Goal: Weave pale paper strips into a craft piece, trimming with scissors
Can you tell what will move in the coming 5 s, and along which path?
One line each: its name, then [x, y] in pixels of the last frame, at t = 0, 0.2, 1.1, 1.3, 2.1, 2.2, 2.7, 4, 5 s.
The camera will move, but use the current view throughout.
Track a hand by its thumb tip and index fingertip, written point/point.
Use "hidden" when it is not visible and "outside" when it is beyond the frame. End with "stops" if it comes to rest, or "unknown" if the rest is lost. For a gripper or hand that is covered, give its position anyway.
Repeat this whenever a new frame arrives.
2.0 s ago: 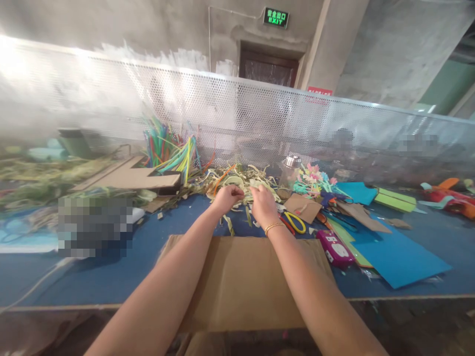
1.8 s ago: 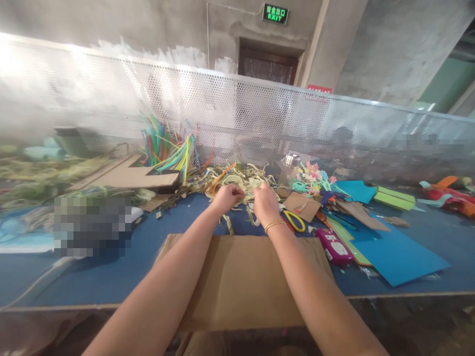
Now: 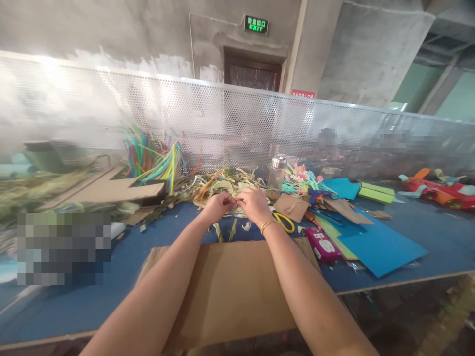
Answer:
left hand: [238, 206]/[234, 206] [237, 207]/[233, 206] [237, 205]/[229, 203] [236, 205]/[229, 202] [234, 204]/[234, 196] [233, 203]/[234, 194] [232, 199]/[234, 191] [234, 200]/[235, 197] [239, 199]/[240, 199]
right hand: [237, 202]/[237, 204] [238, 202]/[238, 205] [237, 203]/[238, 206] [237, 204]/[237, 206] [238, 199]/[240, 196] [239, 198]/[241, 195] [240, 198]/[237, 194] [245, 195]/[243, 196] [242, 193]/[240, 194]

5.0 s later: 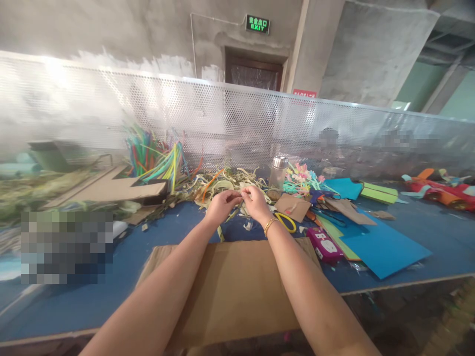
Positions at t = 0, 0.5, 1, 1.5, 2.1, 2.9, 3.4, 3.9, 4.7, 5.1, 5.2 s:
left hand: [240, 199]/[241, 199] [240, 198]/[237, 201] [232, 193]/[229, 197] [233, 195]/[228, 198] [230, 196]/[228, 199] [230, 194]/[227, 199] [243, 199]/[245, 203] [237, 199]/[234, 202] stops
right hand: [243, 193]/[241, 194] [241, 192]/[243, 191] [235, 202]/[236, 206] [245, 187]/[245, 192] [251, 189]/[250, 195] [242, 199]/[243, 203] [246, 198]/[245, 202] [244, 196]/[245, 200] [244, 196]/[241, 193] [240, 200]/[241, 201] [240, 200]/[241, 203]

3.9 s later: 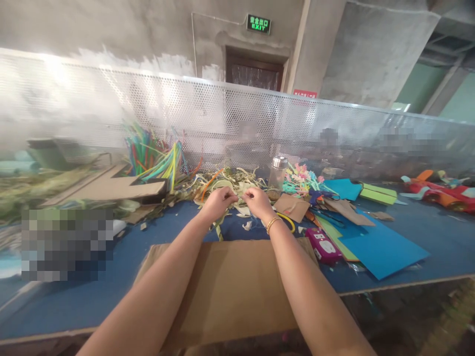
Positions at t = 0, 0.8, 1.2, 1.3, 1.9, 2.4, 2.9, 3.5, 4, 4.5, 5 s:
left hand: [237, 199]/[234, 201] [238, 200]/[234, 202] [239, 202]/[234, 203] [238, 201]/[233, 202] [237, 202]/[233, 197] [235, 198]/[231, 192] [236, 196]/[231, 191] [236, 197]/[230, 192] [233, 198]/[227, 193] [236, 201]/[230, 191] [239, 200]/[234, 197]
right hand: [244, 196]/[244, 200] [244, 195]/[240, 193] [239, 199]/[240, 201] [239, 200]/[241, 202] [239, 199]/[239, 201] [237, 200]/[237, 203] [238, 198]/[237, 196] [243, 198]/[243, 198] [246, 195]/[246, 197] [247, 194]/[249, 195] [247, 191]/[248, 190]

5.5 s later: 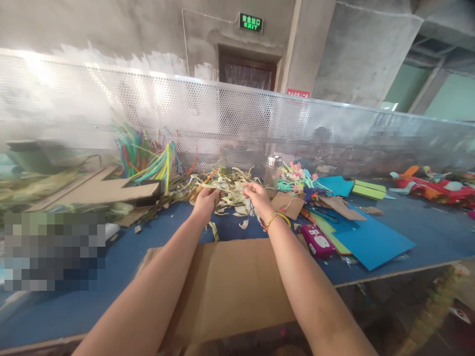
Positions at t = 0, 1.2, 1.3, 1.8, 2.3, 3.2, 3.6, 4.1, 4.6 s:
pale woven paper strip piece: [217, 189] [211, 188] [210, 188] [201, 186] stops
scissors with yellow and orange handles: [279, 218] [263, 205] [260, 197] [231, 188] [231, 190] [223, 194] stops
left hand: [223, 189]/[220, 192] [219, 187]/[217, 188] [218, 186]/[217, 188] [212, 182]/[210, 188] [210, 183]/[207, 181] [214, 184]/[212, 181] [214, 184]/[211, 184] stops
right hand: [244, 189]/[243, 185] [268, 209]/[270, 205] [267, 208]/[266, 200] [244, 192]/[245, 181] [239, 201]/[241, 189] [230, 208]/[234, 193] stops

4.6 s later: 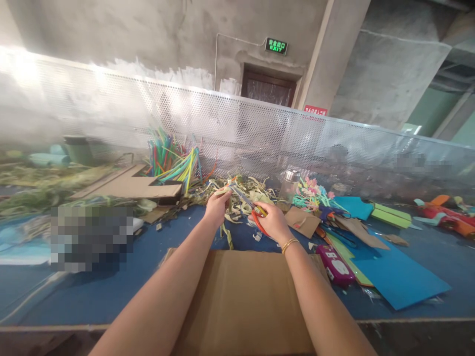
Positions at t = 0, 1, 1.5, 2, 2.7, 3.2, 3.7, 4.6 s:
pale woven paper strip piece: [223, 193] [225, 192] [225, 192] [226, 192] [227, 192] [236, 196] [249, 204] [244, 201]
scissors with yellow and orange handles: [251, 205] [253, 204] [252, 206] [252, 206] [252, 206] [266, 197] [261, 196] [273, 195]
left hand: [234, 191]/[229, 192] [236, 192]/[232, 196] [236, 191]/[232, 192] [238, 193]/[234, 193] [239, 194]/[236, 193] [247, 199]/[243, 197] [258, 209]/[254, 204] [252, 203]/[247, 205]
right hand: [249, 217]/[252, 204] [252, 215]/[254, 202] [249, 219]/[253, 205] [249, 218]/[253, 205] [249, 218]/[252, 204] [261, 203]/[267, 191] [258, 206]/[261, 194] [269, 201]/[274, 193]

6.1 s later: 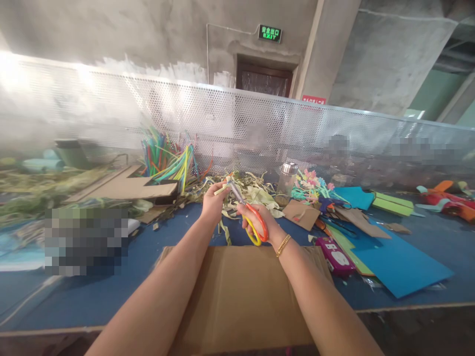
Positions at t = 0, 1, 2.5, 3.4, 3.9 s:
pale woven paper strip piece: [222, 189] [222, 186] [226, 189] [234, 198] [234, 200]
scissors with yellow and orange handles: [246, 208] [247, 208] [262, 205] [266, 209] hidden
left hand: [232, 188]/[227, 185] [232, 187]/[229, 188] [236, 190]/[230, 194] [243, 199]/[241, 199] [243, 200]/[239, 200]
right hand: [238, 204]/[238, 216] [239, 207]/[244, 217] [254, 212]/[257, 204] [259, 216]/[258, 213] unknown

